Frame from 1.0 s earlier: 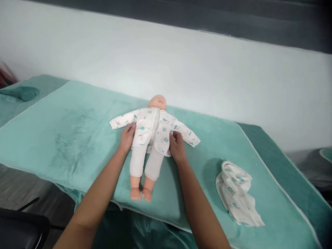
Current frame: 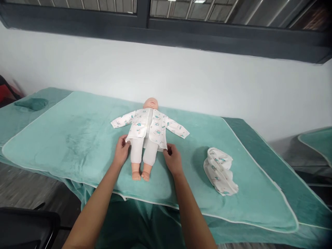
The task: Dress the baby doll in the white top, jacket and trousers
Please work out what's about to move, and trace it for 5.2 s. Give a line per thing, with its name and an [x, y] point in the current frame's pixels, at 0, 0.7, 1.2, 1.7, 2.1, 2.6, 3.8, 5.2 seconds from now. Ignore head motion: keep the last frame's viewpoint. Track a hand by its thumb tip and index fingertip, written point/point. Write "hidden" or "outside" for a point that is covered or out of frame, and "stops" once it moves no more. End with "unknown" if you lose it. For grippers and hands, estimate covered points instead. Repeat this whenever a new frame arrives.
white patterned baby trousers: [220, 171] [220, 171] [215, 168] [180, 171] [180, 175] [144, 202] [133, 182] [139, 183]
left hand: [129, 140]/[128, 136] [127, 152]/[128, 148] [144, 176]/[144, 162] [143, 172]/[141, 156] [136, 174]/[135, 157] [132, 173]/[132, 167] [144, 174]/[145, 167] [145, 168]/[145, 163]
right hand: [164, 149]/[164, 146] [211, 186]/[219, 177] [214, 178]/[216, 173] [186, 162]/[187, 155] [177, 158]/[182, 159] [135, 179]/[144, 166] [147, 158]/[151, 156] [151, 170]/[150, 169]

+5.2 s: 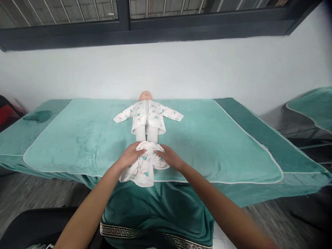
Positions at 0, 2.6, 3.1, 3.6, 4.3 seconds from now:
white patterned baby trousers: [145, 163] [152, 149] [156, 141] [158, 138] [161, 132]
left hand: [148, 149]/[148, 147] [158, 134]/[156, 132] [159, 123]/[156, 123] [158, 123]/[159, 121] [158, 117]/[161, 114]
right hand: [154, 151]/[153, 152] [162, 136]/[161, 133] [161, 124]/[163, 125] [164, 119]/[164, 120] [164, 121]/[161, 114]

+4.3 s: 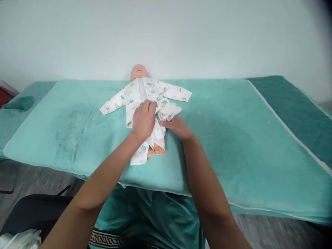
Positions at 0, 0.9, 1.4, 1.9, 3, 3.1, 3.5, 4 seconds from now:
white patterned baby trousers: [154, 133] [147, 132] [144, 132] [143, 136] [148, 130] [147, 129] [149, 127] [147, 135]
left hand: [151, 110]/[157, 106] [129, 121]/[131, 114] [130, 123]/[130, 116] [133, 128]/[133, 115] [144, 112]/[144, 110] [139, 106]/[139, 107] [142, 111]/[145, 116] [134, 116]/[138, 117]

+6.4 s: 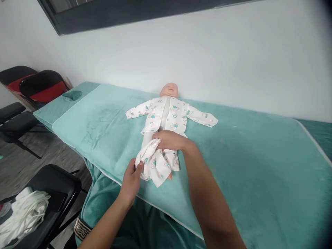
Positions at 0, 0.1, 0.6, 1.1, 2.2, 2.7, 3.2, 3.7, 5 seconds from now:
white patterned baby jacket: [167, 114] [167, 114] [167, 114] [167, 114] [167, 114] [167, 114] [167, 110] [183, 113] [190, 107]
white patterned baby trousers: [157, 161] [157, 161] [157, 162] [157, 159] [155, 146] [154, 147] [156, 146] [156, 146] [160, 140]
left hand: [143, 160]/[145, 163] [142, 160]/[144, 161] [146, 155]/[151, 154] [140, 148]/[143, 149] [137, 132]/[137, 135] [140, 131]/[140, 133] [160, 126]/[159, 119] [130, 119]/[129, 118] [148, 112]/[147, 111]
right hand: [155, 148]/[159, 147] [154, 148]/[159, 147] [153, 149]/[157, 147] [154, 154]/[150, 146] [154, 137]/[154, 137] [152, 139]/[151, 135] [166, 121]/[173, 121] [205, 118]/[204, 115] [180, 116]/[178, 113]

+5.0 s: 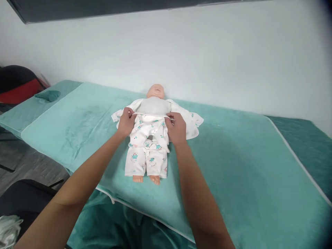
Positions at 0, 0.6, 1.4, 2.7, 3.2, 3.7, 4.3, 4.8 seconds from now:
left hand: [135, 115]/[134, 114] [145, 101]/[143, 103] [136, 135]/[138, 134] [134, 143]/[137, 141] [135, 143]/[138, 143] [128, 129]/[131, 127] [163, 109]/[161, 111] [165, 106]/[163, 108]
right hand: [168, 118]/[166, 116] [167, 105]/[167, 106] [168, 120]/[169, 122] [163, 138]/[162, 138] [160, 142]/[158, 137] [167, 121]/[167, 120] [168, 111]/[168, 112] [164, 122]/[162, 123]

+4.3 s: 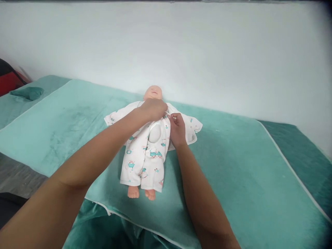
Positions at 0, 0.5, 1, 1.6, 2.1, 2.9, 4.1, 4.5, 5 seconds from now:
white patterned baby trousers: [147, 149] [146, 149] [146, 150] [145, 149] [145, 148] [145, 145] [147, 147] [146, 144] [148, 141]
right hand: [168, 116]/[167, 117] [164, 128]/[161, 128] [162, 132]/[159, 128] [164, 123]/[163, 125] unknown

